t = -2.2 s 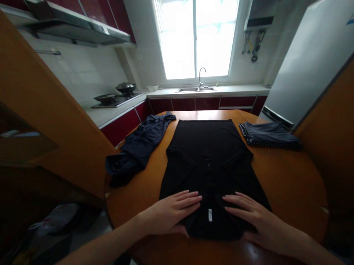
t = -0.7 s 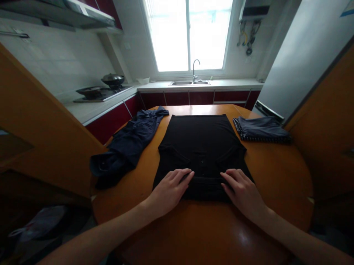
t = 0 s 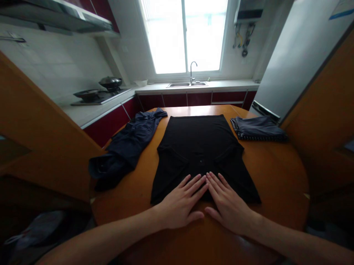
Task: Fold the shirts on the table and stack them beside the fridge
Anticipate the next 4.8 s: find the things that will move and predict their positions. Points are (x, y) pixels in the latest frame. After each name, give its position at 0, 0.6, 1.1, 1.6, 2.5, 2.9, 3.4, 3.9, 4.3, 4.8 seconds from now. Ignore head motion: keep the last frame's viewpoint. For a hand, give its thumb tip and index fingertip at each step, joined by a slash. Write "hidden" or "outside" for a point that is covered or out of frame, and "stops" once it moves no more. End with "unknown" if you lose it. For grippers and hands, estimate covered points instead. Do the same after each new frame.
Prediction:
black polo shirt: (201, 155) (201, 155) (201, 155) (201, 155) (200, 147) (200, 146) (199, 148) (198, 146) stops
left hand: (204, 218)/(210, 184) (202, 215)/(207, 182) (192, 204)/(202, 184) (193, 201)/(201, 186) (193, 198)/(201, 180) (194, 196)/(201, 183) (179, 188)/(202, 179) (177, 186)/(193, 178) (181, 165)/(183, 167) (182, 158)/(180, 163)
right hand: (210, 208)/(204, 181) (210, 208)/(203, 182) (220, 197)/(209, 181) (218, 195)/(209, 183) (196, 174)/(197, 180) (193, 175)/(194, 180) (211, 200)/(208, 175) (224, 190)/(215, 182) (218, 162)/(216, 164) (215, 156)/(217, 159)

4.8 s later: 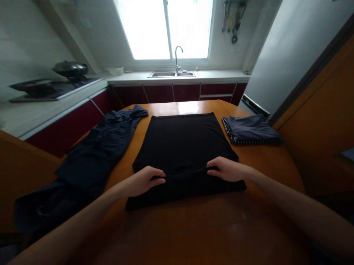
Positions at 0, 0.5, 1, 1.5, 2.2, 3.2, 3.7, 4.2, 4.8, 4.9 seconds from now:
black polo shirt: (185, 156) (186, 147) (186, 144) (186, 140) (187, 144) (187, 142) (183, 142) (183, 142) (186, 143) (186, 143)
left hand: (167, 180)/(164, 184) (169, 151)/(164, 155) (170, 143)/(168, 146) (186, 150)/(189, 142) (154, 142)/(153, 139) (185, 158)/(186, 146) (190, 165)/(191, 151) (190, 165)/(191, 151) (180, 173)/(187, 160) (166, 173)/(179, 164)
right hand: (208, 173)/(210, 176) (202, 147)/(207, 149) (201, 141)/(203, 144) (188, 149)/(186, 139) (217, 138)/(215, 139) (198, 151)/(195, 142) (195, 158)/(197, 144) (213, 142)/(216, 133) (201, 172)/(196, 156) (210, 170)/(201, 158)

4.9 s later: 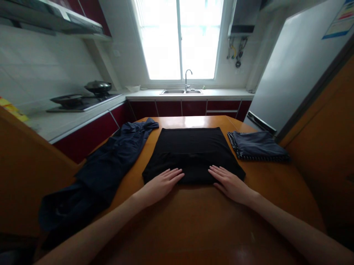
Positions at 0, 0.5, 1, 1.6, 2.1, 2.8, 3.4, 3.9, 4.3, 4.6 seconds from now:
black polo shirt: (193, 155) (192, 176) (191, 181) (191, 176) (192, 174) stops
left hand: (173, 183)/(186, 175) (137, 220)/(162, 207) (163, 172)/(163, 174) (164, 165)/(162, 167) (162, 166)/(157, 170) (160, 164)/(162, 155) (173, 173)/(172, 159) (174, 182)/(178, 165) (173, 206)/(181, 185) (169, 168)/(170, 156)
right hand: (215, 183)/(207, 170) (238, 215)/(217, 204) (217, 172)/(217, 173) (217, 166)/(219, 170) (218, 166)/(222, 166) (221, 161)/(220, 159) (208, 171)/(209, 159) (210, 170)/(207, 157) (206, 193)/(201, 176) (214, 164)/(212, 155)

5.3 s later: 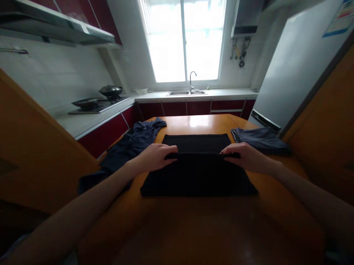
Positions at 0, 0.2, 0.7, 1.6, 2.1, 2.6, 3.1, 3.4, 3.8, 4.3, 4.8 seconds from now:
black polo shirt: (198, 163) (198, 176) (201, 219) (201, 215) (201, 215) (201, 204) (197, 173) (198, 169) (198, 166) stops
left hand: (176, 160)/(175, 157) (165, 209)/(168, 207) outside (174, 241)/(184, 212) outside outside (179, 172)/(182, 174) (183, 165)/(183, 167) (189, 160)/(191, 154) (178, 174)/(178, 161) (161, 178)/(152, 185)
right hand: (225, 159)/(223, 159) (247, 214)/(241, 219) outside (229, 223)/(221, 197) outside outside (219, 170)/(212, 172) (211, 164)/(209, 165) (207, 159)/(205, 155) (218, 173)/(216, 162) (239, 180)/(240, 185)

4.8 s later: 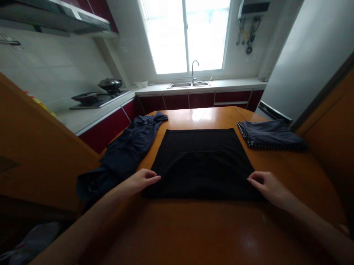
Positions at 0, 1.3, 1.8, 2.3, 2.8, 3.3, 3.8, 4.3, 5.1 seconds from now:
left hand: (162, 176)/(153, 183) (179, 150)/(179, 148) (195, 180)/(202, 174) (195, 180)/(202, 174) (195, 196)/(203, 180) (167, 161)/(168, 154) (174, 187)/(176, 170) (178, 152)/(176, 153) (207, 179)/(208, 163)
right hand: (247, 178)/(248, 183) (233, 153)/(233, 153) (246, 177)/(250, 177) (246, 163)/(242, 158) (240, 189)/(237, 171) (218, 163)/(217, 154) (219, 166)/(221, 154) (232, 150)/(230, 151) (209, 175)/(208, 159)

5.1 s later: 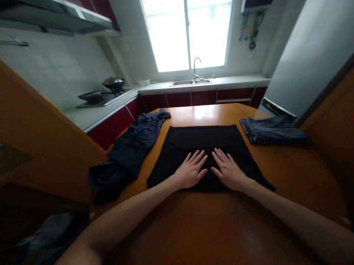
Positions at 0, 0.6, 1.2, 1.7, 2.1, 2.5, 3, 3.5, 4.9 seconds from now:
black polo shirt: (206, 156) (206, 156) (204, 157) (204, 157) (204, 157) (202, 157) (202, 157) (203, 158) (199, 159)
left hand: (209, 172)/(210, 158) (177, 163)/(174, 151) (189, 151)/(191, 145) (196, 146)/(193, 149) (216, 161)/(219, 149) (212, 160)/(220, 149) (211, 160)/(214, 148) (175, 131)/(170, 126) (184, 150)/(180, 149)
right hand: (211, 168)/(210, 154) (238, 160)/(241, 150) (222, 149)/(220, 144) (219, 149)/(223, 152) (233, 147)/(233, 145) (226, 166)/(228, 152) (235, 182)/(233, 164) (232, 129)/(232, 125) (229, 148)/(227, 146)

